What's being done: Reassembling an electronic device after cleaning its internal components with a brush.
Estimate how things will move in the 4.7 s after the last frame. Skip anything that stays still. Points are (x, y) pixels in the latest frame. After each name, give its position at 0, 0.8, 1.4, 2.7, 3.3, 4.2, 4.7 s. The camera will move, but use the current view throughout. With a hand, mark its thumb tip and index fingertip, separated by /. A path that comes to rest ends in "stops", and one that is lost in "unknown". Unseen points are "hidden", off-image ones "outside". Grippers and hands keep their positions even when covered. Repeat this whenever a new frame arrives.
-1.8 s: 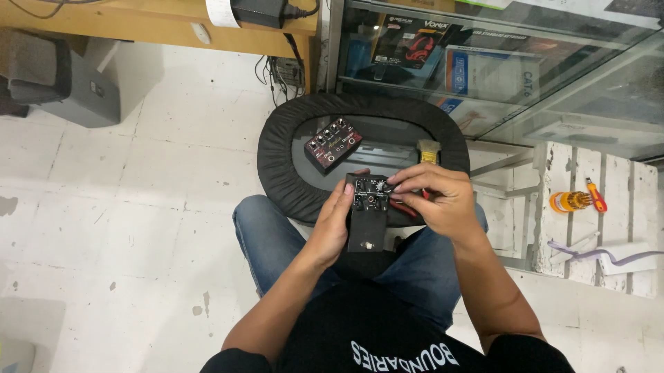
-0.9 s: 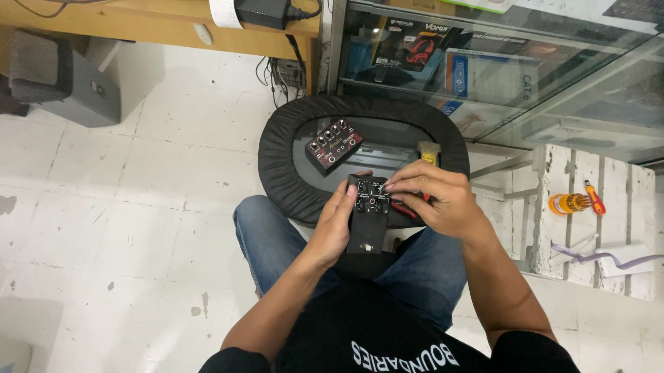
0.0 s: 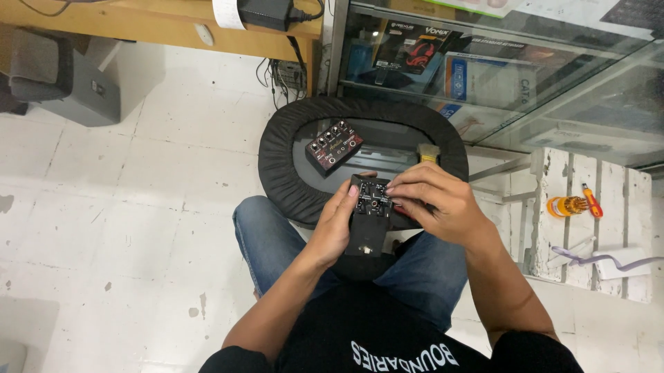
left hand: (355, 183)/(374, 172) (348, 177)/(364, 172) (352, 180)/(369, 169) (360, 186)/(375, 172) (365, 195)/(365, 171) (354, 180)/(371, 178) (355, 182)/(374, 175)
right hand: (390, 194)/(388, 193) (389, 190)/(383, 185) (389, 188)/(383, 189) (389, 196)/(393, 188) (390, 190)/(398, 197) (396, 191)/(394, 184) (368, 214)/(367, 200)

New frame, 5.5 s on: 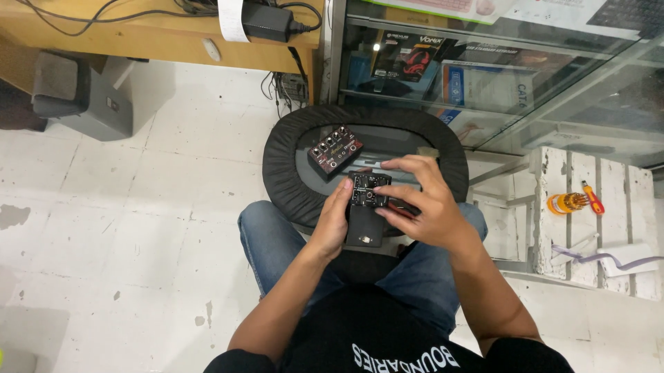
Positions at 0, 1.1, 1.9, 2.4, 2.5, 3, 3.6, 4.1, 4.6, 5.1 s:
right hand: (375, 206)/(377, 191) (389, 194)/(383, 178) (386, 190)/(388, 177) (387, 189)/(387, 180) (388, 189)/(388, 181) (391, 188)/(388, 184) (387, 190)/(382, 184) (388, 194)/(387, 182) (392, 190)/(382, 193) (385, 188)/(385, 183)

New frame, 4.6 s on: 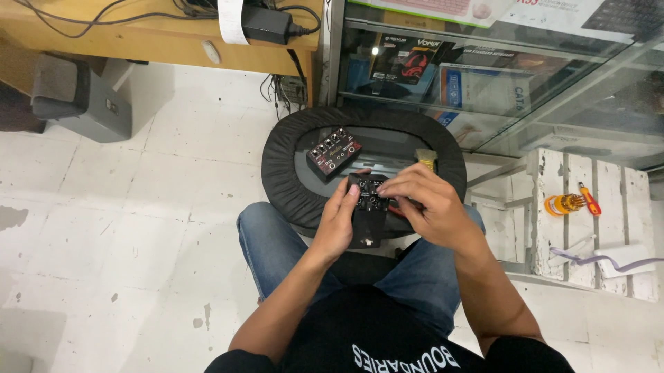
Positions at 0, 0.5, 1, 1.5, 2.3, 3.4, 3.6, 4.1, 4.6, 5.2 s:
left hand: (354, 183)/(369, 167) (351, 181)/(363, 165) (351, 182)/(365, 166) (358, 178)/(362, 161) (341, 178)/(351, 167) (343, 175)/(357, 164) (347, 172)/(359, 159) (350, 176)/(363, 168) (348, 175)/(365, 171) (339, 176)/(350, 173)
right hand: (390, 190)/(381, 193) (383, 188)/(383, 183) (385, 191)/(383, 182) (383, 180)/(388, 177) (386, 180)/(385, 171) (405, 181)/(397, 164) (375, 185)/(381, 176) (381, 182)/(379, 176) (395, 171)/(388, 171) (398, 170)/(393, 160)

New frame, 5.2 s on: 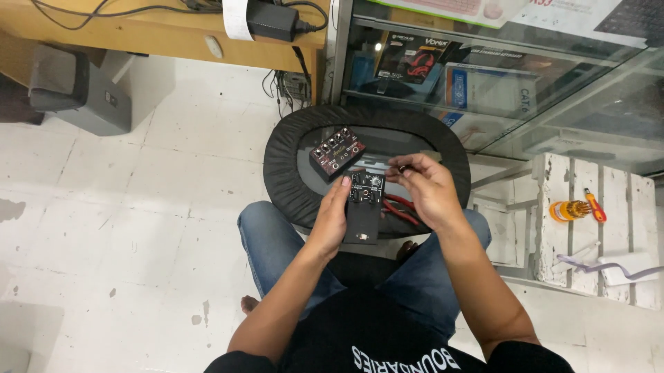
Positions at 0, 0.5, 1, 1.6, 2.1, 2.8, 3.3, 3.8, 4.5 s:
left hand: (344, 178)/(355, 174) (343, 186)/(350, 182) (352, 184)/(363, 175) (354, 184)/(368, 175) (356, 183)/(373, 171) (350, 181)/(365, 170) (352, 181)/(364, 172) (359, 182)/(373, 169) (356, 179)/(365, 168)
right hand: (404, 173)/(400, 163) (397, 183)/(400, 176) (395, 194)/(404, 186) (395, 193)/(393, 194) (397, 190)/(392, 193) (392, 186)/(386, 192) (387, 190)/(383, 194) (390, 194)/(384, 188) (394, 192)/(386, 189)

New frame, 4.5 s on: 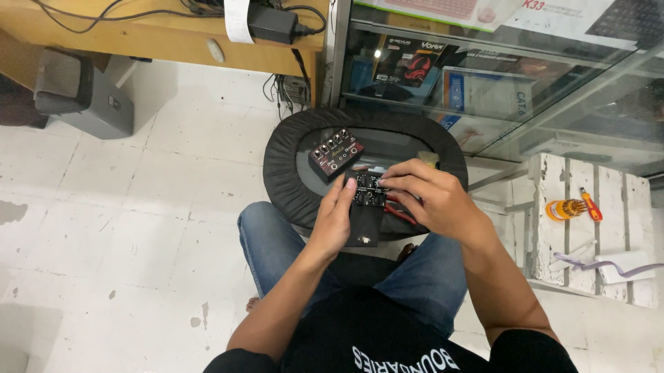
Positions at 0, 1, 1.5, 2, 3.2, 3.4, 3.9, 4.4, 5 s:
left hand: (352, 175)/(361, 165) (352, 178)/(368, 166) (352, 178)/(367, 167) (357, 182)/(371, 169) (353, 175)/(370, 167) (363, 173)/(382, 180) (367, 178)/(380, 170) (353, 170)/(360, 169) (357, 193)/(351, 191)
right hand: (389, 187)/(381, 184) (383, 186)/(381, 184) (393, 184)/(383, 189) (389, 191)/(384, 184) (399, 172)/(401, 190) (404, 173)/(403, 176) (394, 188)/(387, 174) (391, 187)/(391, 168) (370, 236)/(388, 212)

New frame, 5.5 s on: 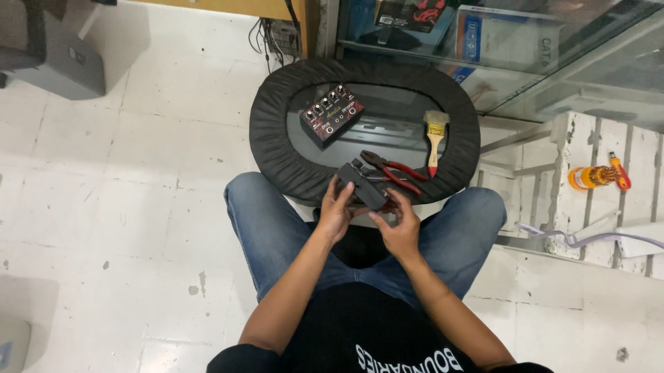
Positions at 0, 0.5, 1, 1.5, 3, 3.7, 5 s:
black effects pedal: (361, 186) (368, 175) (375, 169) (377, 178) (345, 179) (332, 164) (320, 164)
yellow paintbrush with red tip: (436, 136) (436, 136) (436, 136) (436, 136) (436, 136) (435, 134) (435, 185)
left hand: (352, 181)/(337, 172) (363, 173)/(338, 155) (374, 170)/(338, 143) (351, 168)/(349, 144) (318, 162)/(355, 149) (310, 152)/(338, 146) (294, 142)/(326, 142)
right hand: (370, 213)/(391, 189) (378, 198)/(397, 172) (387, 194)/(404, 164) (384, 212)/(408, 181) (386, 195)/(398, 183) (427, 139)/(430, 133) (425, 167)/(434, 156)

